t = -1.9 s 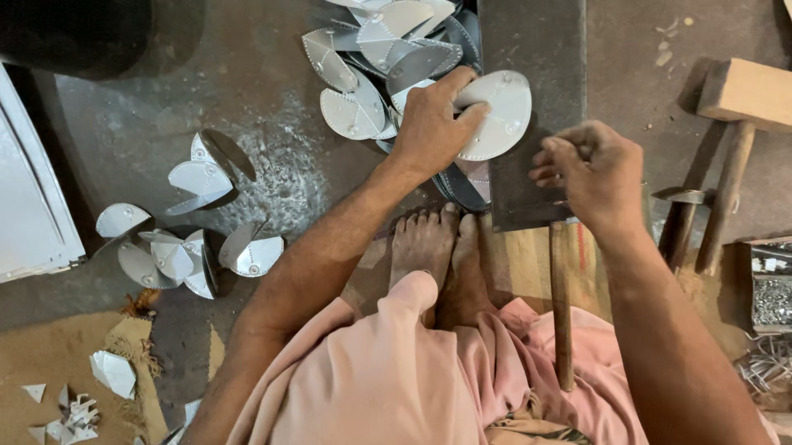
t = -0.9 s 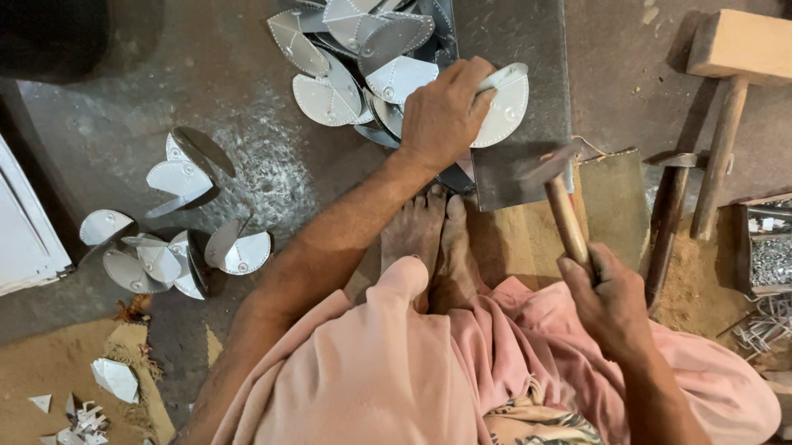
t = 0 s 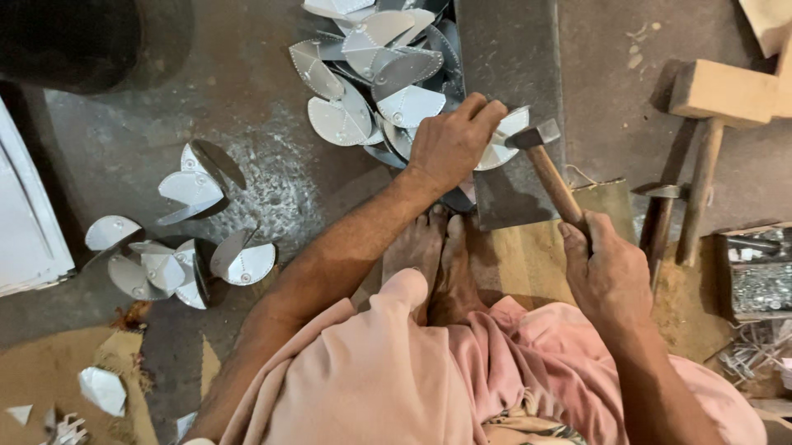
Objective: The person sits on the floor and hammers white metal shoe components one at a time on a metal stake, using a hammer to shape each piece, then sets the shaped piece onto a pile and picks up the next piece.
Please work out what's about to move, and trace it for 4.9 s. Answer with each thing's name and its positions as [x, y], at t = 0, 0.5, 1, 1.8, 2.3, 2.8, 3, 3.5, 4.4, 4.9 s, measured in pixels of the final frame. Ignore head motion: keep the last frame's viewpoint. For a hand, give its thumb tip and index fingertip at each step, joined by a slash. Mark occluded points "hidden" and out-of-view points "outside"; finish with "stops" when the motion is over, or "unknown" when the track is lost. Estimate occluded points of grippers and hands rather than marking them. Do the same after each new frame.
small wooden-handled hammer: [554, 185] [677, 281] [548, 274] [548, 274] [548, 274] [548, 274] [546, 263] [583, 216] [584, 208] [718, 225]
white winged metal piece: [504, 136] [502, 137] hidden hidden [248, 221] stops
white winged metal piece: [316, 69] [316, 69] [316, 69] [218, 43] [482, 108] [486, 121] [495, 135] [502, 146] stops
left hand: [489, 122]/[497, 110] [489, 121]/[493, 114] [226, 160]/[206, 135] [223, 74]/[220, 34] [473, 96]/[465, 83] [478, 116]/[467, 97] [487, 126]/[474, 117] [491, 136]/[484, 131] stops
right hand: [566, 232]/[581, 228] [585, 232]/[596, 238] [579, 272]/[569, 262] [599, 254]/[593, 248] [516, 159]/[516, 149] [548, 260]/[578, 243] [533, 297]/[560, 293] [581, 260]/[593, 252] [578, 246]/[590, 231] [659, 254]/[647, 256]

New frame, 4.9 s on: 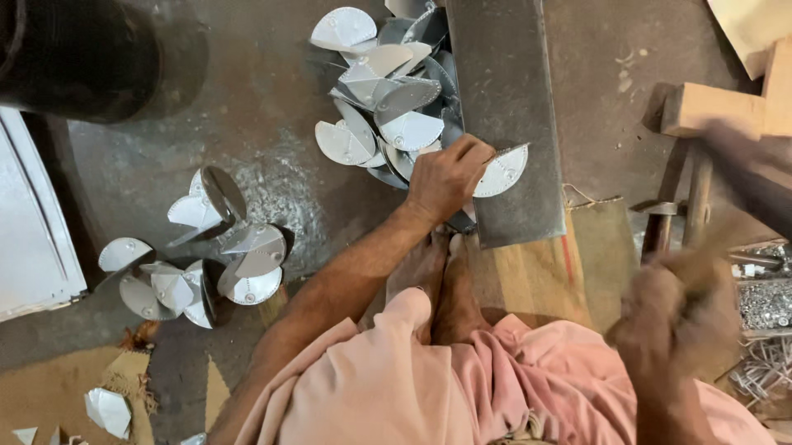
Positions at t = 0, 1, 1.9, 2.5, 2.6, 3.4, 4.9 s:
small wooden-handled hammer: [712, 241] [544, 295] [544, 295] [580, 234] [581, 223] [680, 320] [554, 295]
white winged metal piece: [501, 169] [495, 122] [523, 136] [526, 148] [527, 147] [524, 151] [458, 171]
left hand: [487, 162]/[486, 155] [476, 122]/[483, 86] [496, 139]/[487, 130] [495, 150]/[486, 149] [492, 151]/[485, 151] [489, 156]/[484, 156] [466, 153]/[452, 151]
right hand: [658, 271]/[647, 272] [607, 277]/[605, 267] [592, 202]/[594, 201] [586, 288]/[588, 284] [589, 278]/[597, 270] [646, 288]/[624, 279] [499, 183]/[505, 169]

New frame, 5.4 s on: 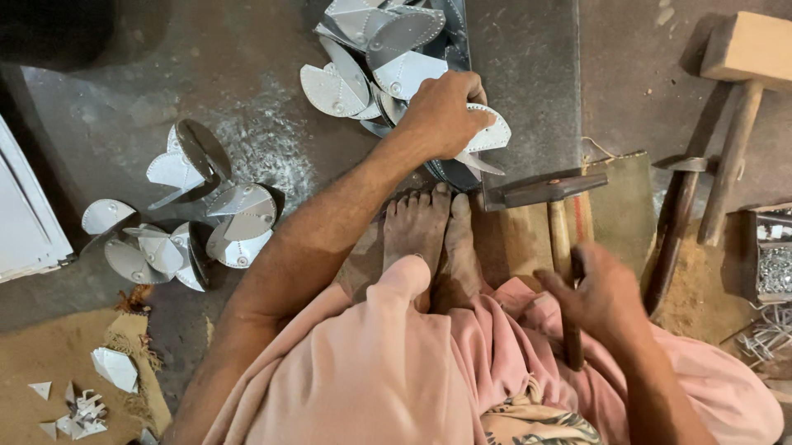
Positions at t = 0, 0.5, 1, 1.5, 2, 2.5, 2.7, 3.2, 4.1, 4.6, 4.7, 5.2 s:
small wooden-handled hammer: [563, 253] [595, 192] [598, 194] [547, 191] [558, 251] [558, 251] [558, 251] [558, 251] [602, 234] [575, 184] [583, 184] [615, 201]
white winged metal piece: [483, 137] [486, 136] [488, 133] [487, 129] [377, 167] [286, 199] stops
white winged metal piece: [334, 85] [334, 85] [334, 85] [334, 85] [334, 85] [334, 85] [341, 89] [328, 70] [503, 113] [513, 121] stops
left hand: [491, 119]/[477, 110] [489, 114]/[476, 103] [488, 112]/[480, 95] [485, 121]/[476, 98] [298, 118]/[310, 63] [319, 93]/[362, 44] [329, 112]/[360, 45] [308, 71]/[295, 52] [493, 105]/[481, 78] [495, 112]/[499, 93] [495, 110]/[500, 92] [491, 104]/[500, 92]
right hand: [545, 268]/[576, 260] [599, 233]/[603, 227] [588, 217]/[619, 208] [573, 230]/[575, 240] [639, 233]/[620, 250] [621, 262]/[613, 260] [618, 229]/[619, 228] [526, 128]/[530, 121] [604, 273]/[588, 277] [584, 242]/[597, 232] [589, 238]/[602, 222] [609, 241]/[596, 250]

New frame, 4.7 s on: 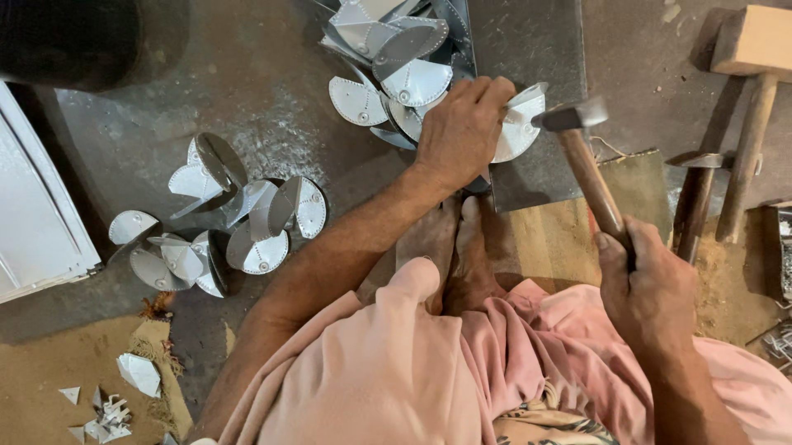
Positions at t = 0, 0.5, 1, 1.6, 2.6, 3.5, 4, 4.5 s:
small wooden-handled hammer: [590, 182] [623, 197] [596, 206] [574, 257] [574, 257] [606, 216] [589, 177] [583, 172]
white winged metal piece: [517, 122] [517, 121] [519, 108] [517, 74] [526, 49] [537, 90] stops
left hand: [500, 112]/[505, 95] [496, 106]/[504, 95] [510, 103]/[495, 78] [502, 77]/[501, 8] [516, 51]/outside [506, 98]/[493, 85] [506, 101]/[498, 98] [501, 99]/[497, 98]
right hand: [599, 236]/[612, 220] [620, 238]/[608, 248] [592, 255]/[590, 268] [627, 240]/[622, 236] [604, 201]/[619, 198] [612, 264]/[617, 262] [596, 227]/[607, 208] [595, 225]/[605, 210]

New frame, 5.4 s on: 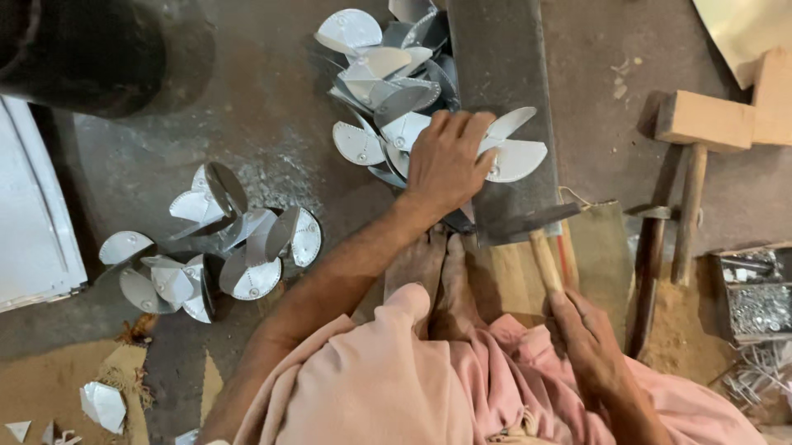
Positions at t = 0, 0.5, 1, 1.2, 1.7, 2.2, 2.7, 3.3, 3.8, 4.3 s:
small wooden-handled hammer: [546, 262] [544, 295] [544, 295] [544, 295] [549, 267] [533, 224] [653, 277] [684, 192] [578, 286] [567, 296]
white winged metal piece: [511, 147] [475, 178] [458, 174] [465, 182] [467, 191] [468, 192] [466, 189] [249, 256] hidden hidden
left hand: [491, 156]/[487, 126] [480, 150]/[470, 156] [466, 147]/[452, 151] [471, 160]/[463, 160] [475, 170]/[461, 166] [474, 170]/[461, 167] [475, 166]/[462, 162] [264, 240]/[263, 238] [327, 140]/[345, 116] [299, 159]/[306, 145]
right hand: [560, 297]/[552, 309] [595, 260]/[592, 253] [484, 191]/[499, 183] [568, 186]/[572, 190] [551, 301]/[564, 302] [550, 267]/[561, 253] [563, 260]/[568, 260] [667, 201]/[658, 208] [558, 316]/[550, 322] [749, 304]/[782, 299]

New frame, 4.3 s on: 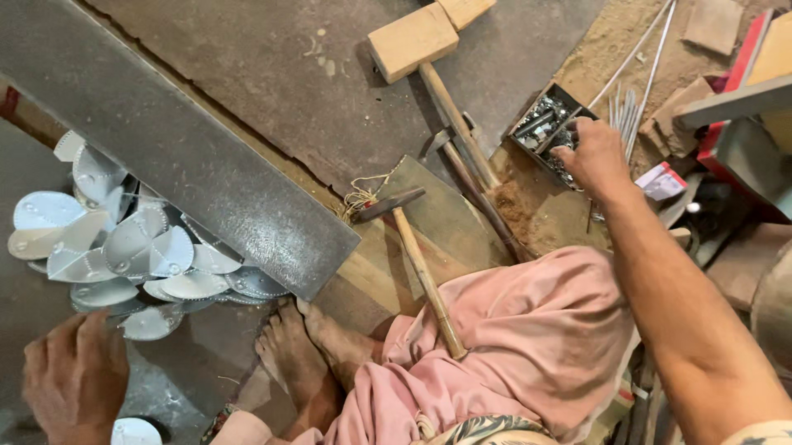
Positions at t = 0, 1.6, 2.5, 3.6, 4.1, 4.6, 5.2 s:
small wooden-handled hammer: [417, 262] [417, 262] [417, 262] [417, 262] [423, 245] [382, 217] [348, 232]
white winged metal piece: [151, 321] [242, 234] [268, 251] [211, 230] [245, 235] [254, 236] [256, 234]
left hand: [108, 340]/[99, 328] [209, 240]/[195, 228] [250, 254]/[237, 249] [212, 223]/[194, 219] [244, 227]/[229, 222] [247, 227]/[239, 219] [248, 227]/[242, 219]
right hand: [553, 147]/[569, 125] [585, 126]/[585, 111] [572, 126]/[575, 120] [286, 220]/[287, 208] [431, 261]/[449, 249] [426, 248]/[434, 257] [400, 254]/[421, 251]

